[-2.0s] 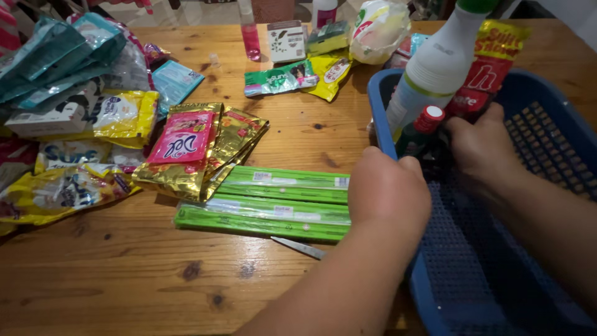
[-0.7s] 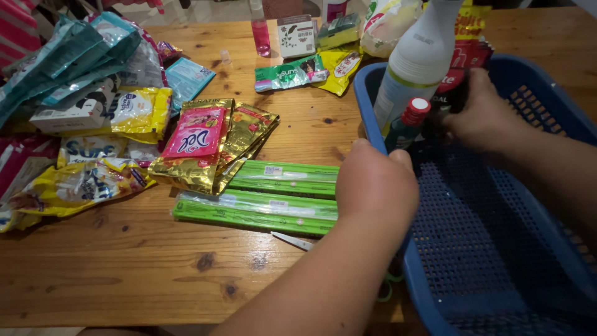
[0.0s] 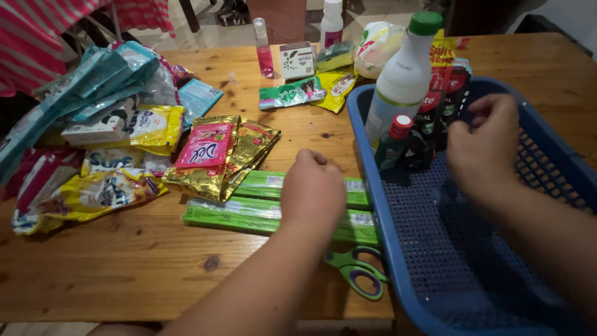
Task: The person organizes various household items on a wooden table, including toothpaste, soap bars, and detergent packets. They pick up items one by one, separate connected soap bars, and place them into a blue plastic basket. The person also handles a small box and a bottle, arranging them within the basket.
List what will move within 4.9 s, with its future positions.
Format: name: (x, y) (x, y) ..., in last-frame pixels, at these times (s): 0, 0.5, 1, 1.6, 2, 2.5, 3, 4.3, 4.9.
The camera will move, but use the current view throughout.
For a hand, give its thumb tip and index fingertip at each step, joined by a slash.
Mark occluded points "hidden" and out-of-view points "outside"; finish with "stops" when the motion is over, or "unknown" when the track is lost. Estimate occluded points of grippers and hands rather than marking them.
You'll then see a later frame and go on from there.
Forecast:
green Surf soap bar packs: (275, 207) (275, 207) (267, 208) (259, 208) (276, 211) (269, 209) (276, 209) (289, 212) (274, 209)
left hand: (331, 165)/(321, 165) (283, 213)/(285, 193) (255, 223)/(250, 207) (249, 216)/(243, 202) (225, 209)/(232, 186) (229, 208)/(229, 188) (232, 227)/(231, 203) (266, 243)/(260, 166) (261, 245)/(243, 179)
right hand: (457, 125)/(477, 107) (316, 192)/(306, 168) (300, 240)/(286, 193) (274, 225)/(271, 175) (289, 202)/(295, 174) (276, 242)/(271, 180) (269, 233)/(254, 207) (366, 163)/(367, 142) (326, 186)/(328, 164)

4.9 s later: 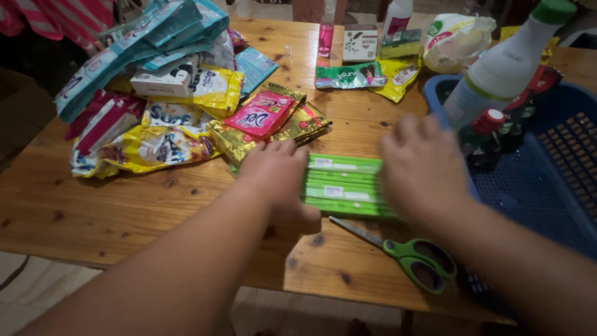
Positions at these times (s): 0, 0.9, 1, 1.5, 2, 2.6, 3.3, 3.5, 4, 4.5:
green Surf soap bar packs: (340, 187) (330, 169) (329, 169) (329, 166) (329, 170) (325, 167) (335, 100) (353, 59) (500, 16) outside
left hand: (315, 222)/(299, 153) (321, 174)/(297, 174) (319, 168)/(297, 171) (310, 158)/(300, 163) (312, 200)/(297, 163) (297, 198)/(289, 163) (309, 108)/(334, 40) (308, 30)/outside outside (455, 98)/(427, 93)
right hand: (385, 172)/(389, 149) (362, 199)/(346, 168) (361, 187)/(336, 156) (325, 198)/(325, 141) (340, 192)/(332, 156) (341, 194)/(328, 148) (336, 144)/(364, 97) (341, 116)/(382, 84) (435, 24)/outside (570, 70)/outside

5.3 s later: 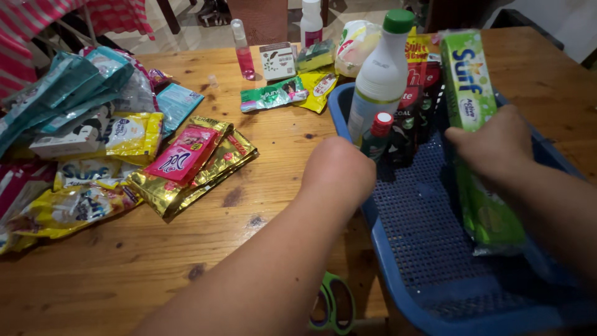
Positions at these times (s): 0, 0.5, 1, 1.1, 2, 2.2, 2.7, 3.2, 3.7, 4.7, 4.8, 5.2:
blue plastic basket: (448, 210) (442, 208) (413, 205) (408, 205) (393, 204) (395, 202) (405, 192) stops
green Surf soap bar packs: (480, 140) (475, 145) (445, 143) (438, 143) (424, 141) (424, 141) (414, 148) stops
green-handled scissors: (331, 294) (331, 294) (331, 294) (331, 294) (331, 294) (331, 294) (331, 294) (282, 292) (232, 224) (212, 197) (216, 197) (221, 199)
left hand: (359, 164)/(351, 167) (347, 159)/(340, 161) (316, 157)/(308, 161) (309, 158)/(302, 163) (299, 157)/(284, 163) (296, 161)/(282, 166) (288, 242)/(270, 241) (284, 240)/(280, 239) (236, 178)/(237, 201) (123, 140)/(115, 161) (125, 141)/(117, 158) (111, 127)/(80, 152)
right hand: (449, 133)/(493, 124) (445, 141)/(478, 139) (415, 142)/(454, 135) (406, 140)/(450, 131) (397, 139)/(442, 116) (396, 140)/(456, 99) (330, 153)/(346, 120) (300, 177)/(304, 152) (250, 192)/(244, 149) (237, 201)/(238, 197) (237, 199)/(243, 193) (251, 186)/(265, 166)

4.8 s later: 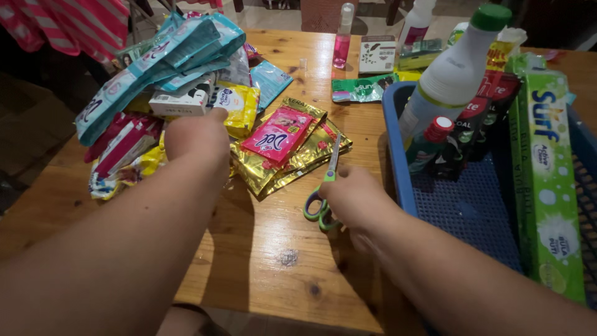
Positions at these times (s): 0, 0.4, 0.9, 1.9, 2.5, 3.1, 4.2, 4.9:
green-handled scissors: (327, 185) (329, 186) (339, 211) stops
white soap box with black print: (183, 98) (182, 99) (183, 96) (322, 112) (399, 138) (525, 149) (505, 156) (515, 160)
left hand: (226, 111)/(209, 125) (214, 95)/(177, 114) (208, 91)/(146, 115) (345, 136)/(277, 111) (354, 141)/(353, 151) (427, 159)/(420, 152) (420, 160)/(417, 156) (285, 126)/(273, 126)
right hand: (321, 188)/(322, 183) (334, 178)/(347, 160) (330, 176)/(340, 161) (352, 88)/(338, 100) (411, 133)/(431, 102) (548, 136)/(585, 130) (489, 161)/(552, 140) (330, 154)/(328, 128)

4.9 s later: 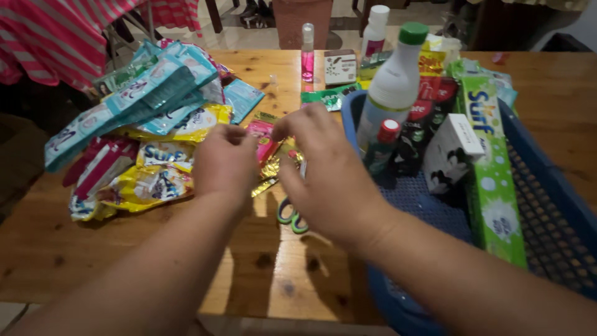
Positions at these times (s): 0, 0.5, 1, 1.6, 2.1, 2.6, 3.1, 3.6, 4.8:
teal Del sachet strip: (119, 107) (146, 91) (150, 94) (217, 119) (236, 171) (255, 165) (262, 180) (261, 184) (232, 215)
teal Del sachet strip: hidden hidden hidden (237, 95) (269, 125) stops
left hand: (253, 140)/(244, 140) (162, 137)/(114, 98) (103, 129)/(99, 121) (194, 96)/(203, 78) (295, 180)/(296, 158) (279, 182)/(256, 147) (285, 208)/(260, 167) (285, 205)/(264, 159) (286, 159)/(284, 142)
right hand: (285, 161)/(281, 138) (286, 206)/(279, 177) (295, 212)/(290, 183) (309, 227)/(293, 205) (320, 226)/(316, 207) (305, 205)/(307, 200) (314, 199)/(303, 153) (341, 191)/(315, 131) (315, 147)/(322, 140)

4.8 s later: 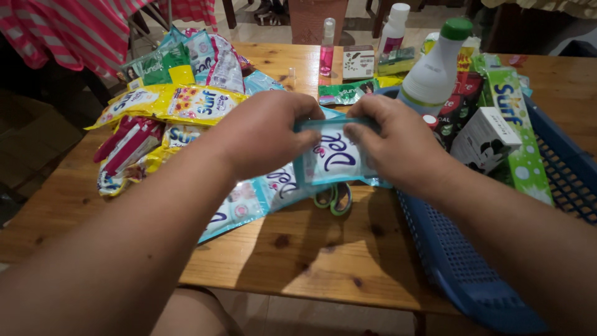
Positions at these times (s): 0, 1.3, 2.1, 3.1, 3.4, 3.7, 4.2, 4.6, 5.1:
teal Del sachet strip: (285, 182) (283, 197) (274, 203) (270, 196) (272, 194) (265, 189) (256, 192) (257, 194) (250, 175)
left hand: (320, 140)/(316, 125) (324, 128)/(321, 131) (325, 152)/(312, 154) (323, 174)/(327, 165) (333, 163)/(335, 160) (333, 158)/(328, 159) (335, 185)/(318, 166) (339, 176)/(327, 159) (308, 101)/(303, 98)
right hand: (345, 131)/(352, 125) (327, 117)/(322, 131) (326, 140)/(329, 145) (329, 158)/(316, 162) (338, 147)/(327, 157) (342, 149)/(334, 156) (340, 177)/(337, 178) (345, 170)/(337, 172) (325, 156)/(345, 110)

